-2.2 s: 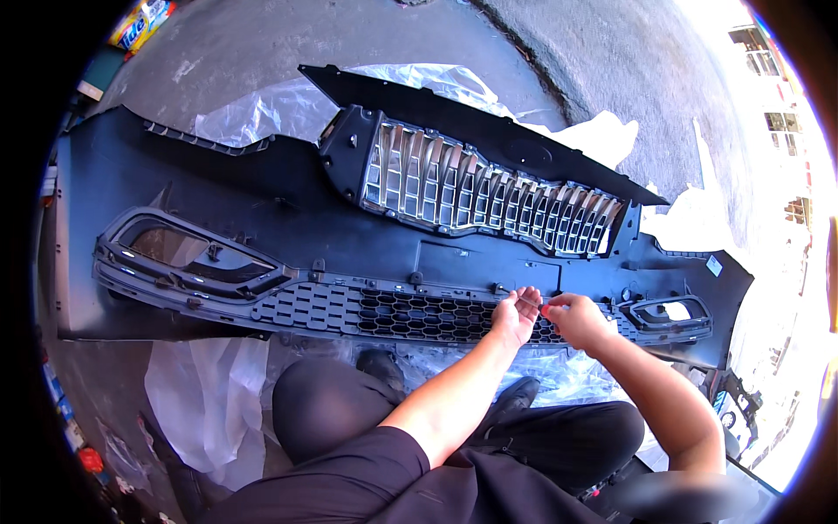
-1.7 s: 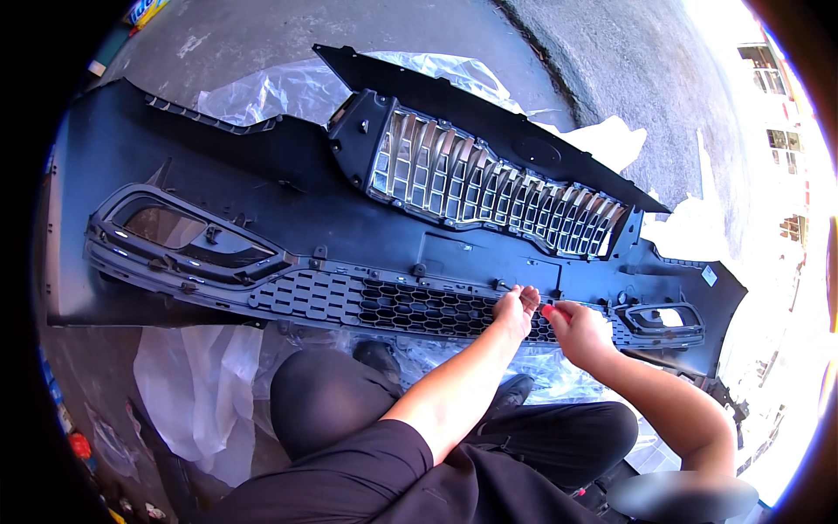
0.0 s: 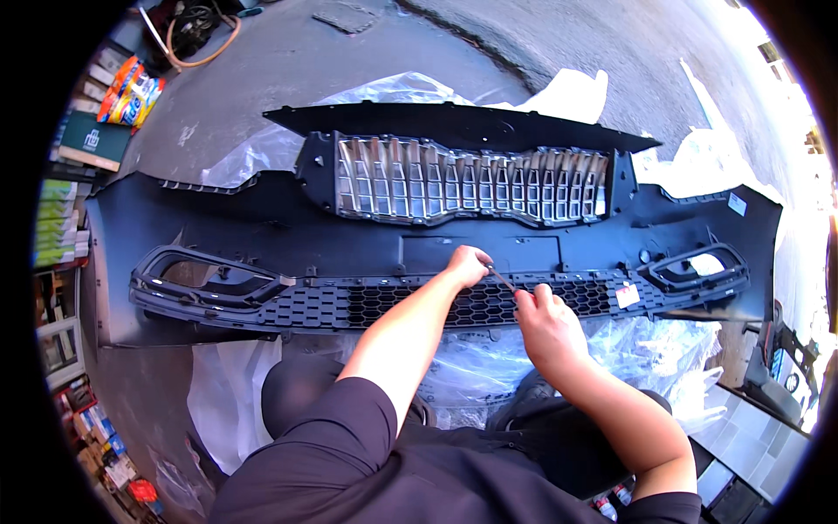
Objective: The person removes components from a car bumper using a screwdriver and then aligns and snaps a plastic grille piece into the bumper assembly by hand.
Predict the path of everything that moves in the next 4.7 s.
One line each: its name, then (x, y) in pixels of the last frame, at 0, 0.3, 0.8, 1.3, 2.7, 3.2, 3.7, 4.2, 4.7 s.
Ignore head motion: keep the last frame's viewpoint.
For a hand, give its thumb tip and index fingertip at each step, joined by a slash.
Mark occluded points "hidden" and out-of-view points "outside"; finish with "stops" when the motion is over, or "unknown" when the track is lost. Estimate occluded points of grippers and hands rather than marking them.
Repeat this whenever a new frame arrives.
red-handled screwdriver: (516, 292) (524, 294) (529, 293) (512, 263) (582, 258) (626, 252) (595, 353) (570, 363) (574, 363)
left hand: (486, 273)/(489, 263) (486, 273)/(490, 263) (487, 275)/(490, 264) (487, 274)/(491, 261) (473, 263)/(477, 260) (473, 273)/(474, 259) (466, 274)/(469, 259) (459, 275)/(460, 264) (471, 271)/(470, 265)
right hand: (530, 317)/(530, 305) (538, 316)/(537, 299) (537, 312)/(540, 297) (512, 262)/(523, 257) (592, 262)/(599, 247) (637, 239)/(631, 240) (594, 358)/(595, 355) (568, 365)/(568, 365) (570, 363)/(572, 364)

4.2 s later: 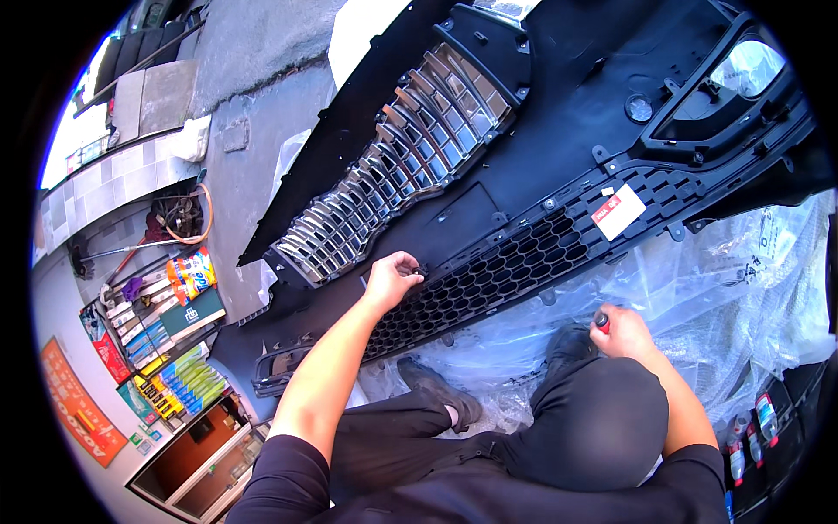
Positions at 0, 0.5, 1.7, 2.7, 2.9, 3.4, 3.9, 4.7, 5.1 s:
red-handled screwdriver: (601, 322) (612, 317) (562, 293) (514, 247) (492, 239) (508, 246) (471, 252) (470, 246) (479, 255)
left hand: (421, 279)/(415, 269) (421, 275)/(417, 270) (430, 275)/(427, 266) (447, 270)/(448, 250) stops
right hand: (593, 328)/(601, 323) (601, 322)/(610, 318) (514, 304)/(524, 300) (461, 258)/(469, 247) (463, 252)/(471, 242) (463, 254)/(469, 250) (444, 261)/(449, 258) stops

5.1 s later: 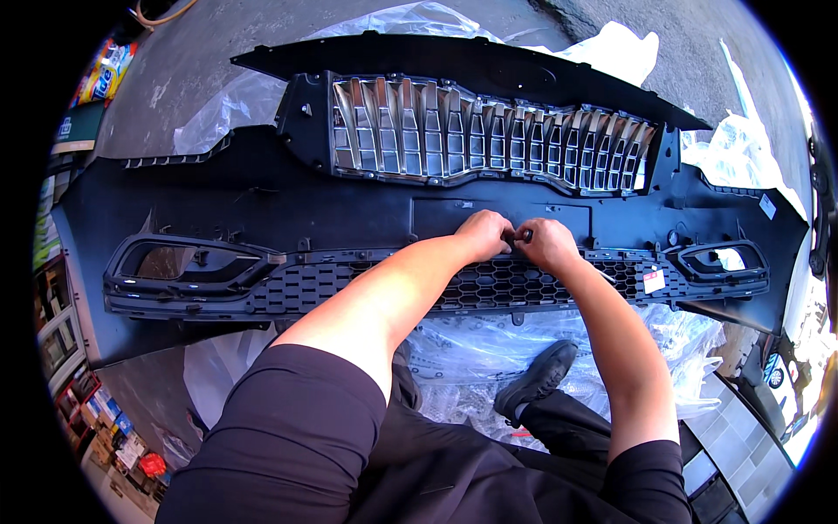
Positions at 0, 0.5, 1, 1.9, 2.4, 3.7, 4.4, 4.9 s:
red-handled screwdriver: (571, 258) (578, 258) (557, 239) (566, 266) (563, 265) (563, 339) (569, 336) (649, 354)
right hand: (521, 243)/(520, 239) (525, 242)/(526, 238) (519, 246)/(526, 238) (514, 248)/(522, 239) (511, 246)/(517, 239) (536, 305)/(530, 303) (545, 293)/(540, 289) (630, 314)/(628, 310)

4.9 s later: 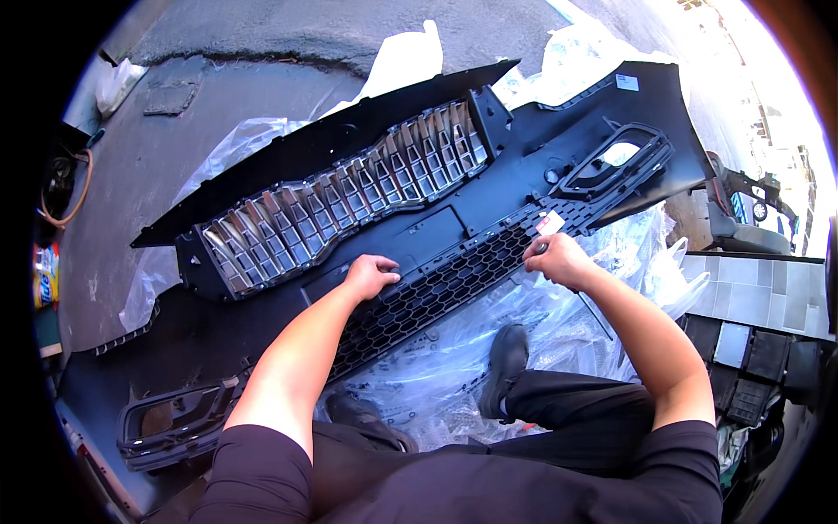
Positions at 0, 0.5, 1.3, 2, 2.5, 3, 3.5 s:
red-handled screwdriver: (575, 288) (588, 300) (512, 178) (509, 208) (502, 214) (529, 284) (500, 320)
left hand: (396, 279)/(395, 268) (400, 272)/(394, 264) (476, 170)/(484, 176) (477, 189)/(487, 196) (469, 195)/(480, 203) (339, 224)/(338, 226) (311, 417)/(319, 411)
right hand: (530, 268)/(528, 265) (560, 298)/(557, 294) (475, 180)/(488, 179) (480, 210)/(484, 201) (475, 215)/(480, 207) (479, 295)/(479, 288) (497, 327)/(497, 316)

